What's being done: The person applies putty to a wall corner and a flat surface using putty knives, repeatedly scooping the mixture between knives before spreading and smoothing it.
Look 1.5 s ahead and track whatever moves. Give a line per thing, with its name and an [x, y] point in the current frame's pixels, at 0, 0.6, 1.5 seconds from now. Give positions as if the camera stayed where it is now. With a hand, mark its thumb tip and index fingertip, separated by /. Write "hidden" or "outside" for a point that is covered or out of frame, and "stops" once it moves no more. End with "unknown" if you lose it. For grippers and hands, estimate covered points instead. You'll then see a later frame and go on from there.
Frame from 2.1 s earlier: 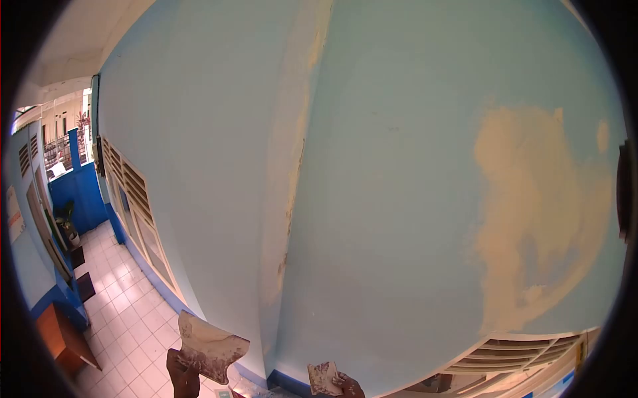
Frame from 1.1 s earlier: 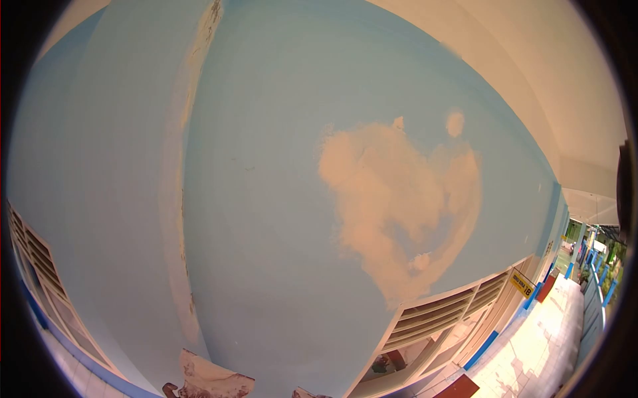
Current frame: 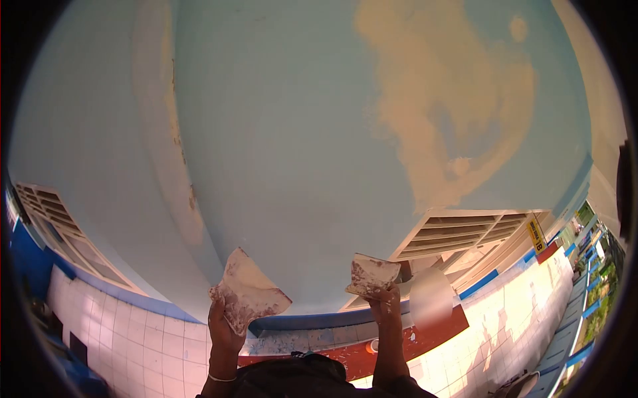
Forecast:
wide putty knife: [246, 294] [230, 302] [173, 293]
small putty knife: [372, 277] [262, 290] [271, 248]
left hand: [217, 296]/[230, 282] [208, 301]/[220, 289] [161, 308]/[157, 282]
right hand: [376, 291]/[374, 272] [292, 292]/[272, 289] [288, 246]/[279, 238]

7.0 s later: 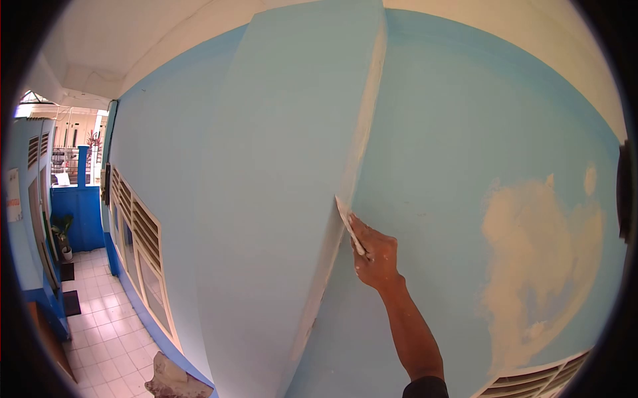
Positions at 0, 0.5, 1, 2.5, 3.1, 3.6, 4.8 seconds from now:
wide putty knife: [175, 382] [166, 377] [157, 373] [235, 353] [183, 349] [177, 356] [150, 374]
small putty knife: [348, 223] [371, 137] [387, 64] [335, 354] [399, 78] [396, 43] [380, 50]

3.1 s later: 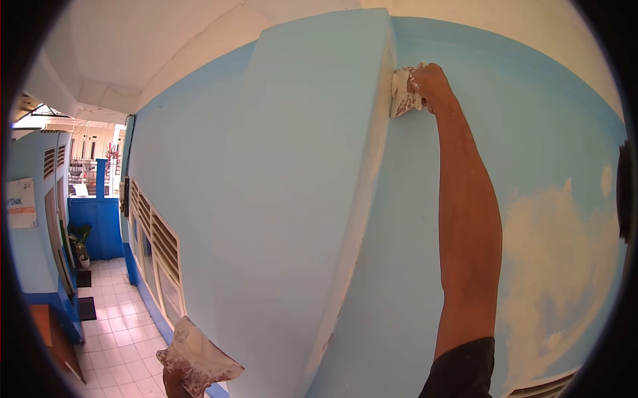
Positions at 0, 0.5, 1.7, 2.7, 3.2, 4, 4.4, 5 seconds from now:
wide putty knife: [197, 359] [191, 365] [164, 381] [169, 388] [172, 392] [180, 397] outside [169, 392]
small putty knife: [407, 92] [400, 58] [387, 64] [386, 80] [386, 89] [352, 221] [341, 315] [401, 95]
left hand: [180, 366]/[186, 359] [174, 375]/[180, 369] [152, 394]/[153, 387] unknown
right hand: [410, 79]/[413, 82] [407, 46]/[413, 52] [384, 38]/[392, 45] unknown

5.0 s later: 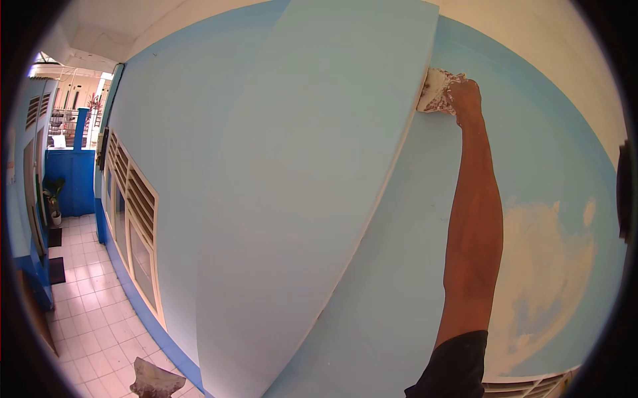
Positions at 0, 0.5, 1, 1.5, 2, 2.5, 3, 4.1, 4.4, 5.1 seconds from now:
wide putty knife: [155, 380] [159, 378] [165, 380] [157, 389] [159, 388] [153, 393] [158, 393] [192, 371] [244, 376] [268, 387]
small putty knife: [438, 92] [435, 81] [463, 54] [438, 77] [449, 44] [448, 51] [433, 97] [342, 308] [320, 387] [318, 396]
left hand: [148, 391]/[150, 384] [151, 388]/[153, 381] [156, 391]/[158, 384] outside/[151, 395] outside/[154, 393] outside outside/[153, 397] [187, 388]/[181, 366] [242, 397]/[240, 377] outside/[268, 392]
right hand: [451, 87]/[454, 87] [436, 69]/[440, 77] [470, 51]/[479, 60] [445, 63]/[449, 69] [457, 34]/[462, 45] [452, 66]/[450, 56] [434, 118]/[430, 92] [349, 316]/[346, 300] [339, 389]/[329, 382] outside/[320, 397]

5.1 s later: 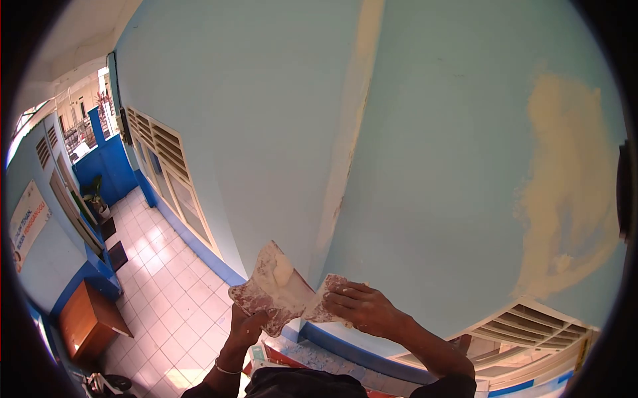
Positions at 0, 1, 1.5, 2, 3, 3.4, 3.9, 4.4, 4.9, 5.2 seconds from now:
wide putty knife: [272, 290] [205, 309] [211, 308] [213, 307] [206, 318] [200, 318] [212, 312] [211, 310] [209, 309] [213, 313]
small putty knife: [327, 300] [375, 90] [377, 45] [415, 36] outside [382, 32] [352, 149] [378, 107] [379, 129] [353, 148]
left hand: [268, 314]/[273, 296] [200, 320]/[199, 309] [204, 317]/[205, 308] [207, 317]/[208, 310] [200, 329]/[199, 318] [193, 328]/[193, 318] [208, 326]/[205, 309] stops
right hand: [347, 310]/[328, 303] [377, 117]/[377, 118] [371, 72]/[372, 73] [417, 47]/[417, 48] outside [399, 58]/[383, 23] [365, 168]/[357, 138] [390, 126]/[390, 123] [381, 152]/[375, 142] [354, 169]/[350, 168]

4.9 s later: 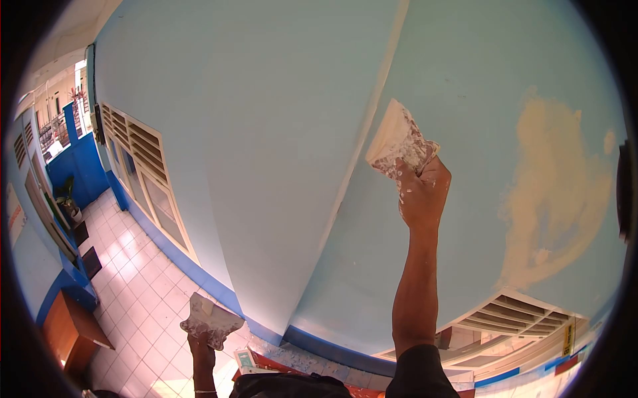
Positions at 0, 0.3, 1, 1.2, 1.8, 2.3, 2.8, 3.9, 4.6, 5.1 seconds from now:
wide putty knife: [210, 320] [214, 324] [217, 327] [217, 328] [215, 328] [236, 320] [221, 323] [224, 325] [221, 324] [221, 331]
small putty knife: [400, 142] [364, 156] [362, 169] [368, 197] [334, 209] [355, 198] [360, 189] [375, 188] [370, 184] [363, 146]
left hand: [206, 335]/[203, 318] [209, 337]/[205, 321] [213, 339]/[209, 324] [213, 341]/[209, 325] [213, 342]/[209, 325] [232, 335]/[230, 318] [217, 337]/[213, 320] [220, 338]/[216, 321] [216, 336]/[213, 321] [216, 342]/[214, 327]
right hand: [401, 163]/[396, 154] [365, 176]/[361, 174] [361, 187]/[357, 176] [369, 208]/[366, 200] [334, 233]/[334, 210] [359, 214]/[354, 213] [364, 208]/[359, 200] [376, 204]/[371, 201] [377, 203]/[369, 196] [364, 175]/[358, 161]

